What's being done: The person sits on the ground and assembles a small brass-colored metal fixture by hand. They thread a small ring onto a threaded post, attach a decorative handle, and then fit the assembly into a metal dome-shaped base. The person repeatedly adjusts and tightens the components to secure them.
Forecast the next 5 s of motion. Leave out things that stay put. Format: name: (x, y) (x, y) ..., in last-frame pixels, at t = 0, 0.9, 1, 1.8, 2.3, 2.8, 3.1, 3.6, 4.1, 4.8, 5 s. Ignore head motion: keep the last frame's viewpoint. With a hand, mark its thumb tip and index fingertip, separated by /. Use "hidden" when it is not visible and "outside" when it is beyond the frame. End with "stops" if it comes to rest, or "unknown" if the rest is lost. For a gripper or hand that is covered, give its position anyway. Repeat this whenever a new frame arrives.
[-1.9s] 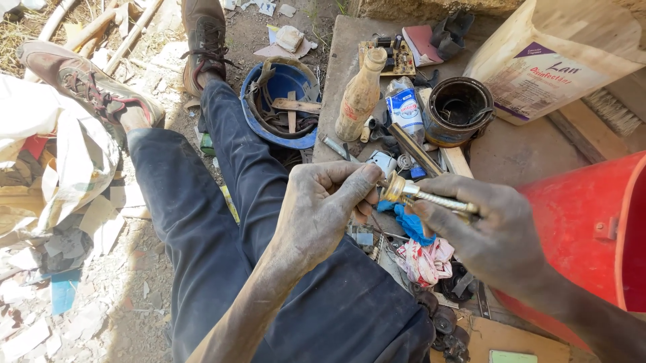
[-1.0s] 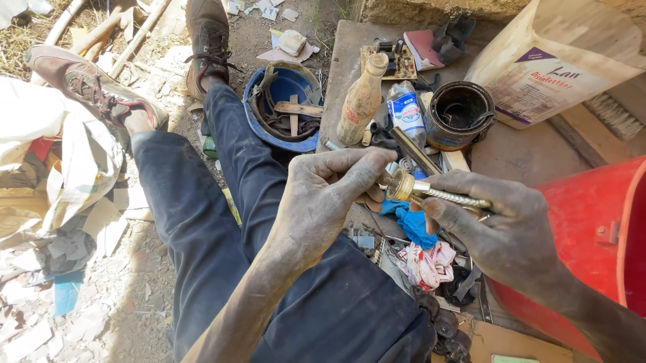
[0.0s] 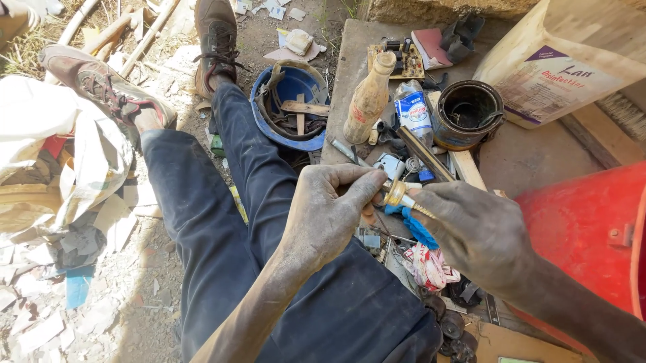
ornate gold metal handle fixture: (412, 203) (415, 197) (427, 199) (425, 199) (421, 203) (416, 213) (409, 206) (419, 202) (413, 204) (424, 208) (409, 204)
left hand: (381, 178)/(389, 181) (386, 173)/(396, 171) (383, 175)/(395, 170) (384, 176)/(394, 176) (375, 189)/(385, 184) (376, 195)/(384, 181) (371, 185)/(379, 177) (375, 183)/(385, 173) (378, 191)/(387, 176) (388, 193)/(392, 174) (378, 184)/(384, 178)
right hand: (422, 221)/(415, 192) (424, 213)/(424, 190) (424, 215)/(430, 188) (426, 215)/(431, 191) (420, 219)/(415, 196) (423, 203)/(409, 210) (413, 220)/(410, 196) (416, 217)/(416, 193) (419, 222)/(422, 197) (435, 205)/(419, 200) (418, 216)/(416, 198)

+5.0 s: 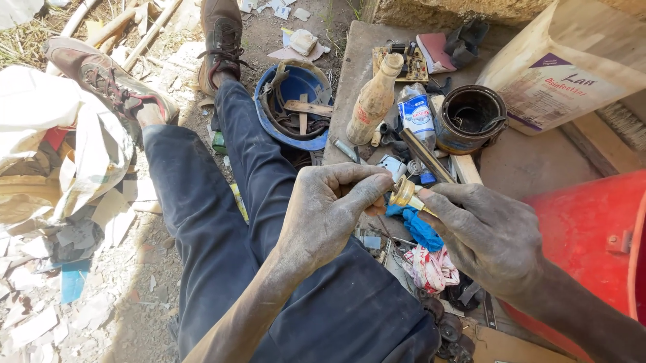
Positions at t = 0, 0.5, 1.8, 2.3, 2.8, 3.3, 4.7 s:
ornate gold metal handle fixture: (417, 203) (434, 199) (414, 201) (426, 204) (422, 211) stops
left hand: (386, 182)/(392, 175) (388, 191)/(395, 172) (382, 186)/(388, 171) (380, 187)/(389, 183) (383, 197)/(390, 183) (378, 199)/(385, 188) (373, 194)/(382, 184)
right hand: (426, 215)/(425, 196) (431, 216)/(436, 190) (419, 215)/(424, 194) (424, 222)/(418, 195) (430, 211)/(410, 201) stops

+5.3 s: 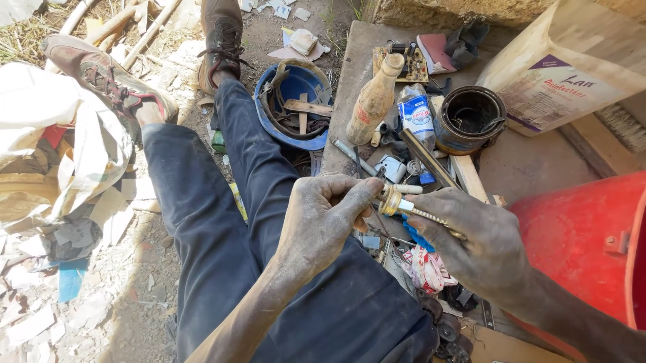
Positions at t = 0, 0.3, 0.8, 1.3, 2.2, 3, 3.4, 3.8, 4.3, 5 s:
left hand: (376, 186)/(375, 212) (378, 203)/(387, 190) (382, 200)/(388, 190) (385, 199)/(391, 182) (384, 200)/(389, 184) (379, 194)/(384, 199) (380, 193)/(385, 190) (387, 199)/(391, 189) (388, 192)/(393, 185) (381, 184)/(390, 186)
right hand: (415, 227)/(413, 202) (419, 220)/(403, 207) (421, 215)/(401, 208) (429, 211)/(410, 207) (433, 208)/(409, 206) (414, 225)/(413, 201) (418, 220)/(415, 199) (429, 216)/(412, 205) (439, 207)/(418, 202) (414, 218)/(417, 195)

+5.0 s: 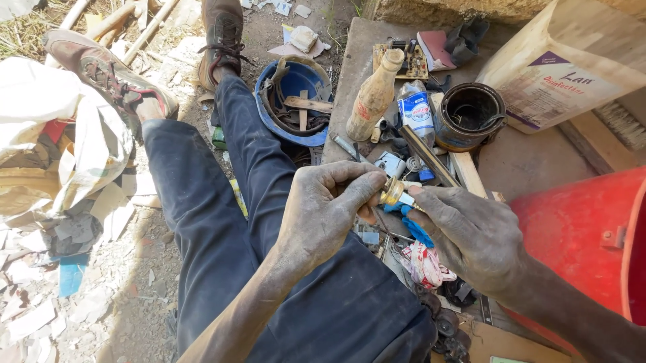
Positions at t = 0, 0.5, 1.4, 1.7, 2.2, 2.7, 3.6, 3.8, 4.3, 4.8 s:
ornate gold metal handle fixture: (409, 200) (423, 201) (407, 187) (405, 194) (408, 189) (402, 186) (405, 188) (408, 195) (408, 193) (412, 186)
left hand: (381, 179)/(390, 182) (372, 174)/(381, 170) (355, 161)/(362, 167) (357, 167)/(366, 168) (358, 167)/(366, 163) (354, 170)/(364, 164) (354, 171)/(363, 167) (357, 173)/(369, 170) (358, 172)/(369, 169) (354, 173)/(363, 169)
right hand: (413, 214)/(416, 190) (467, 169)/(420, 167) (416, 229)/(406, 175) (421, 218)/(414, 174) (427, 208)/(424, 175) (439, 186)/(415, 170) (422, 206)/(410, 200) (431, 192)/(402, 177) (433, 199)/(415, 198) (425, 204)/(408, 204)

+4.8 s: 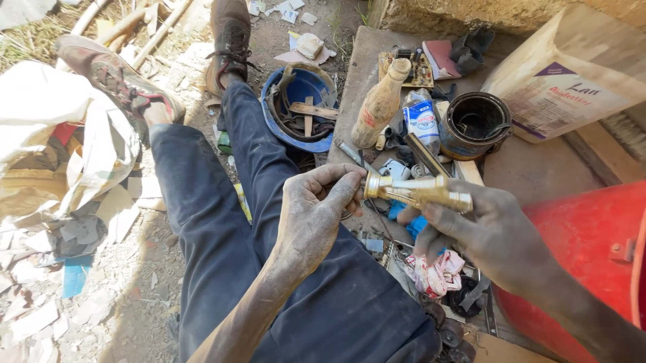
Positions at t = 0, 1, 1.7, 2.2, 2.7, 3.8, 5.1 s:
ornate gold metal handle fixture: (416, 193) (401, 196) (405, 204) (407, 196) (398, 195) (402, 196) (406, 190)
left hand: (359, 178)/(368, 175) (352, 179)/(361, 171) (353, 182)/(363, 174) (350, 174)/(362, 172) stops
right hand: (429, 210)/(412, 210) (427, 204)/(412, 208) (439, 197)/(406, 190) (448, 187)/(430, 200) (428, 215)/(425, 198) (441, 195)/(420, 204) (439, 204)/(452, 160)

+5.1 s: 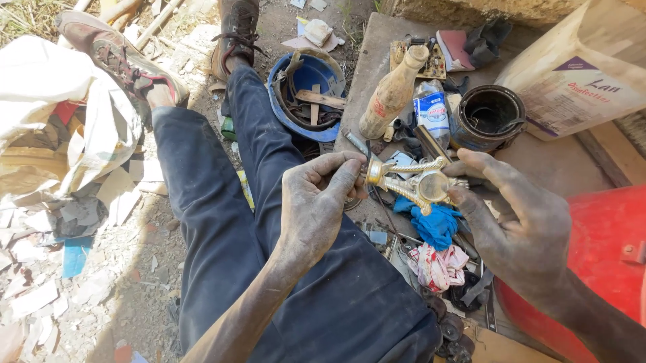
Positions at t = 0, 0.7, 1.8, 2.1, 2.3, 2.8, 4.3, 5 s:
ornate gold metal handle fixture: (416, 183) (407, 182) (399, 190) (408, 186) (407, 184) (412, 184) (409, 180) (415, 183)
right hand: (450, 198)/(467, 153) (461, 180)/(435, 196) (425, 223)/(436, 187) (456, 183)/(435, 174) (465, 174)/(430, 167) (472, 166)/(438, 198) (469, 180)/(442, 173) (464, 172)/(450, 196)

